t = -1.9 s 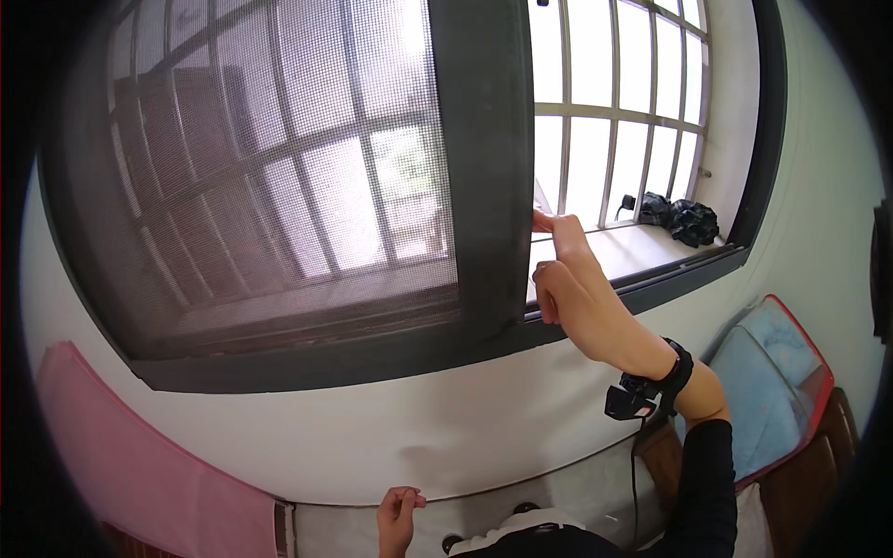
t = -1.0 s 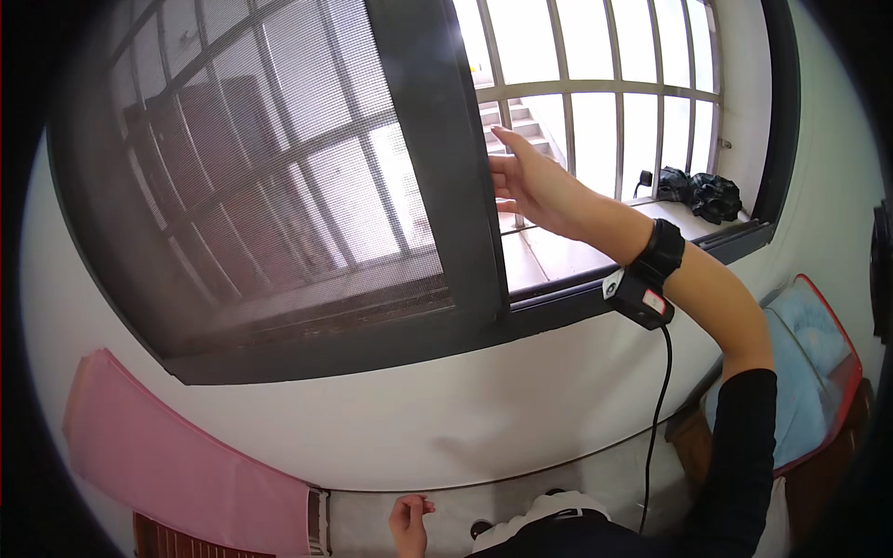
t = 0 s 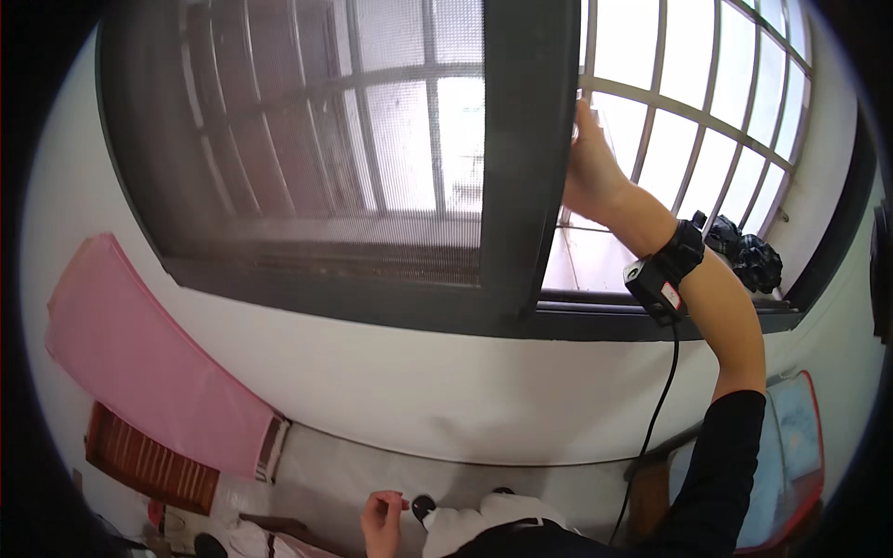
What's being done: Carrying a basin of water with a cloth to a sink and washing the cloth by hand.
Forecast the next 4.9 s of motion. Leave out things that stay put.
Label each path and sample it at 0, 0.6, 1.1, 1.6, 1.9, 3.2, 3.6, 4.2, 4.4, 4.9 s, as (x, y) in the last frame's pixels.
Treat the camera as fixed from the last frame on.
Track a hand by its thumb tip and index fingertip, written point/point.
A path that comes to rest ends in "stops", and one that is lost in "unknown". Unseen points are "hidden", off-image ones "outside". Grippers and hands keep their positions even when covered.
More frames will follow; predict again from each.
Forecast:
sliding glass window with dark frame: (384, 119) (635, 151) (620, 161) (622, 171) (638, 174) (654, 203) stops
left hand: (396, 499)/(403, 501) (425, 459)/(426, 460) (415, 433)/(418, 436) (405, 435)/(409, 439) (400, 439)/(403, 441) (407, 471)/(406, 472) (303, 517)/(308, 517) (206, 538)/(210, 541) (179, 532)/(183, 532) (172, 540)/(176, 539)
right hand: (564, 93)/(506, 139) (768, 170)/(721, 185) (752, 241)/(760, 250) (754, 237)/(763, 249) (781, 244)/(781, 258) unknown

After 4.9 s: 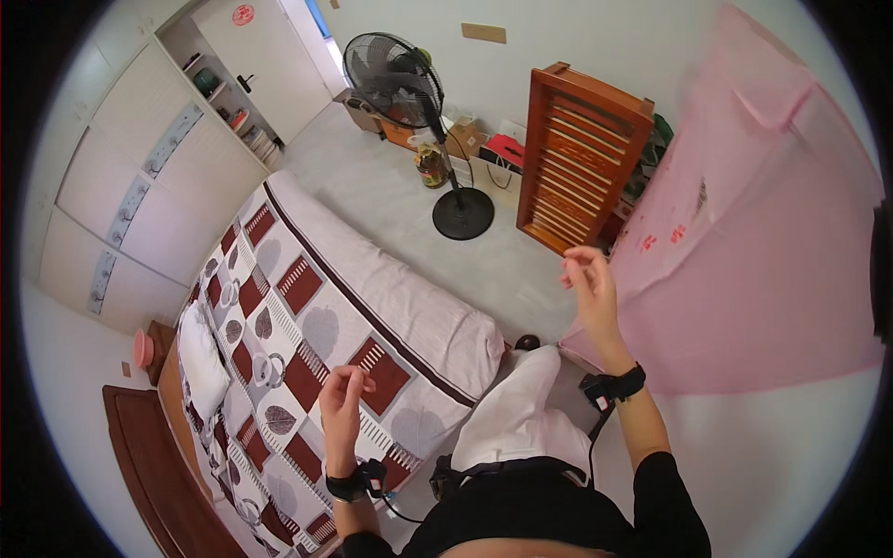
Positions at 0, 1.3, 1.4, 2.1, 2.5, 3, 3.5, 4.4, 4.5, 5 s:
left hand: (357, 374)/(364, 376) (295, 252)/(302, 258) (294, 253)/(301, 261) (240, 152)/(243, 152) (246, 119)/(248, 119) (235, 118)/(237, 119) (222, 134)/(224, 135) (174, 188)/(176, 189) (168, 195)/(170, 196) (143, 254)/(145, 255)
right hand: (568, 265)/(566, 258) (300, 125)/(299, 129) (300, 125)/(300, 128) (318, 75)/(319, 77) (346, 56)/(346, 57) (332, 60)/(332, 62) (234, 110)/(233, 111) (174, 175)/(174, 177) (164, 191)/(164, 193) (145, 231)/(145, 233)

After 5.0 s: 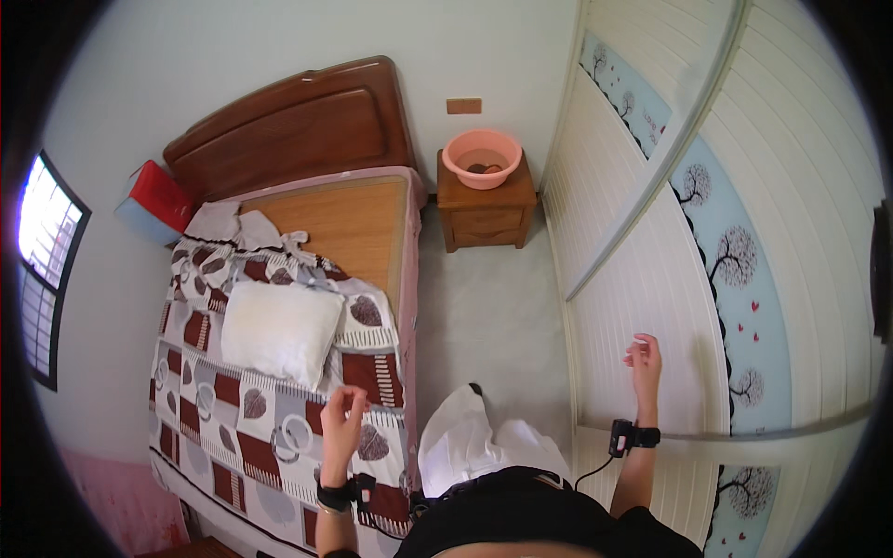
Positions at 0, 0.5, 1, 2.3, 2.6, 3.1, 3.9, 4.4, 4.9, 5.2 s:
pink plastic basin: (481, 158) (481, 158) (481, 158) (488, 169) (485, 175) (496, 153) (547, 144) (585, 290) (595, 487) outside
brown and orange cloth: (483, 169) (483, 169) (483, 169) (487, 175) (485, 180) (495, 158) (546, 151) (574, 311) (581, 496) outside
left hand: (363, 394)/(364, 396) (402, 219)/(401, 223) (416, 166)/(414, 172) (456, 185)/(450, 193) (444, 195)/(437, 200) (450, 162)/(444, 169) (527, 106)/(524, 111) (625, 228)/(621, 234) (675, 460)/(671, 447) outside/(664, 547)
right hand: (636, 346)/(637, 339) (642, 285)/(643, 284) (554, 169)/(553, 168) (521, 165)/(530, 169) (516, 163)/(525, 169) (534, 149)/(538, 158) (573, 191)/(572, 202) (538, 363)/(531, 373) (477, 513)/(470, 511) outside

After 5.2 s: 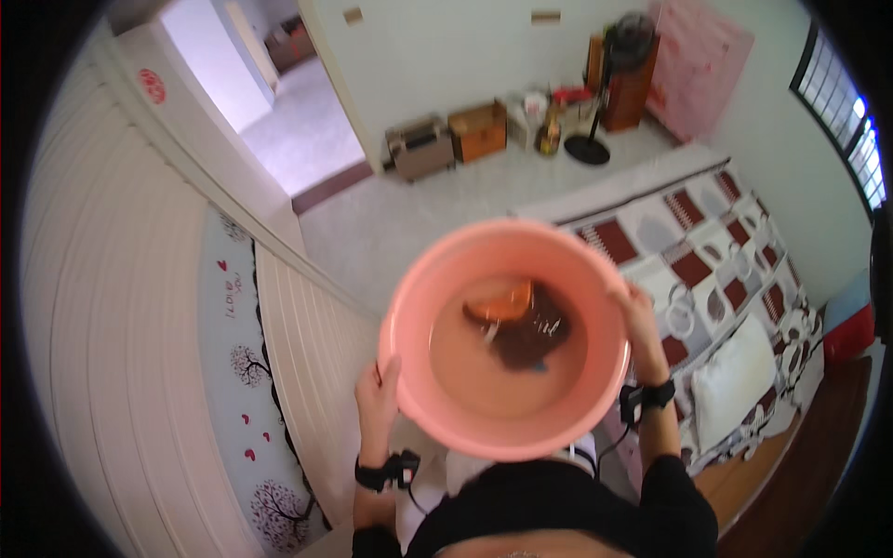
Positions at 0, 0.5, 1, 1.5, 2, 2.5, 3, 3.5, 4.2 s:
pink plastic basin: (505, 339) (416, 183) (365, 105) (355, 65) (350, 45) (357, 39) (354, 42) (348, 41) (346, 37)
brown and orange cloth: (519, 322) (429, 178) (375, 101) (363, 60) (355, 42) (362, 37) (362, 39) (350, 41) (352, 34)
left hand: (396, 356)/(400, 367) (337, 216)/(341, 229) (312, 127)/(315, 138) (312, 82)/(312, 91) (315, 60)/(316, 68) (321, 50)/(322, 58) stops
right hand: (610, 292)/(602, 288) (502, 135)/(495, 140) (428, 69)/(425, 75) (402, 39)/(400, 42) (389, 22)/(388, 25) (399, 24)/(402, 21) (395, 21)/(394, 23) (384, 22)/(385, 20) (381, 12)/(380, 15)

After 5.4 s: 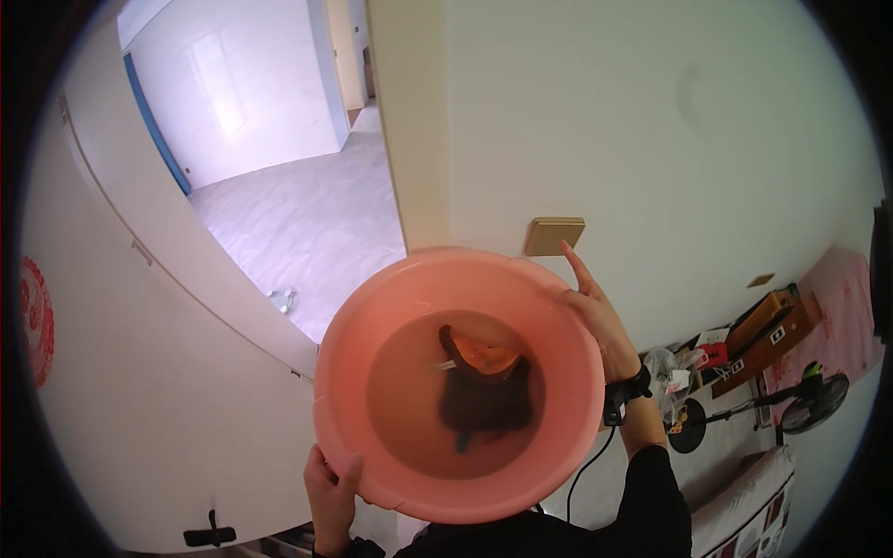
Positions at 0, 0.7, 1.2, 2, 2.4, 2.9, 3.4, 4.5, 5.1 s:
pink plastic basin: (459, 386) (469, 371) (444, 386) (287, 378) (285, 298) (326, 200) (408, 132) (540, 90) (588, 86)
brown and orange cloth: (484, 388) (496, 362) (477, 371) (300, 371) (302, 294) (339, 201) (411, 135) (538, 92) (586, 86)
left hand: (355, 455)/(343, 445) (391, 466)/(375, 455) (357, 466)/(344, 456) (222, 400)/(229, 409) (226, 320)/(230, 331) (274, 213)/(274, 217) (364, 120)/(358, 131) (524, 75)/(524, 79) (570, 74)/(572, 77)
right hand: (560, 297)/(563, 249) (546, 263)/(541, 237) (533, 281)/(519, 265) (358, 331)/(364, 317) (342, 260)/(351, 253) (372, 179)/(382, 176) (439, 138)/(452, 141) (557, 101)/(563, 108) (604, 92)/(608, 99)

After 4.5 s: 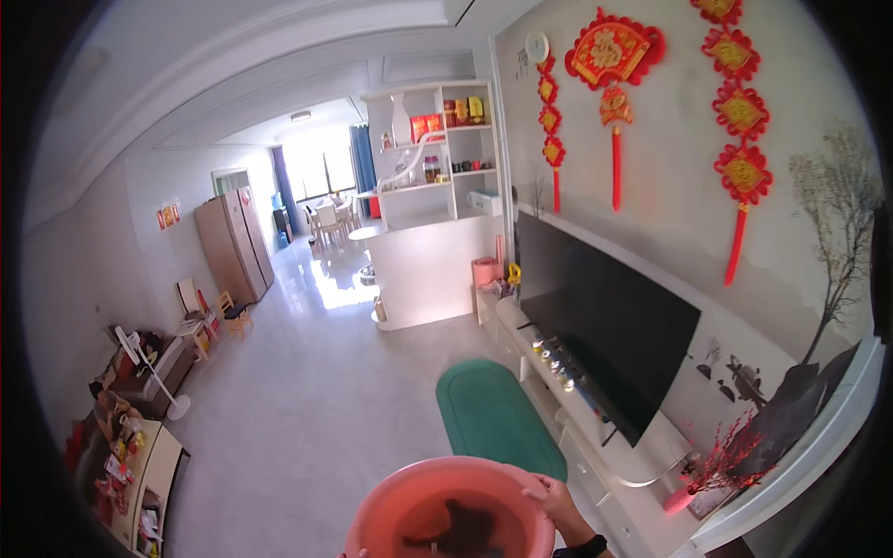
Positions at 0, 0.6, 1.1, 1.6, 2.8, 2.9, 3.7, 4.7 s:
pink plastic basin: (451, 527) (346, 408) (306, 342) (283, 302) (275, 257) (275, 257) (274, 247) (278, 234)
brown and orange cloth: (460, 531) (348, 411) (310, 339) (285, 300) (276, 256) (276, 256) (274, 247) (278, 234)
left hand: (363, 554)/(356, 551) (289, 423)/(287, 422) (271, 349)/(267, 358) (257, 307)/(256, 315) (256, 257)/(257, 266) (256, 257)/(257, 265) (264, 246)/(263, 253) (266, 234)/(267, 241)
right hand: (523, 490)/(525, 479) (395, 386)/(404, 387) (342, 323)/(348, 323) (313, 284)/(319, 285) (295, 247)/(299, 249) (295, 247)/(299, 249) (289, 238)/(290, 241) (290, 227)/(292, 229)

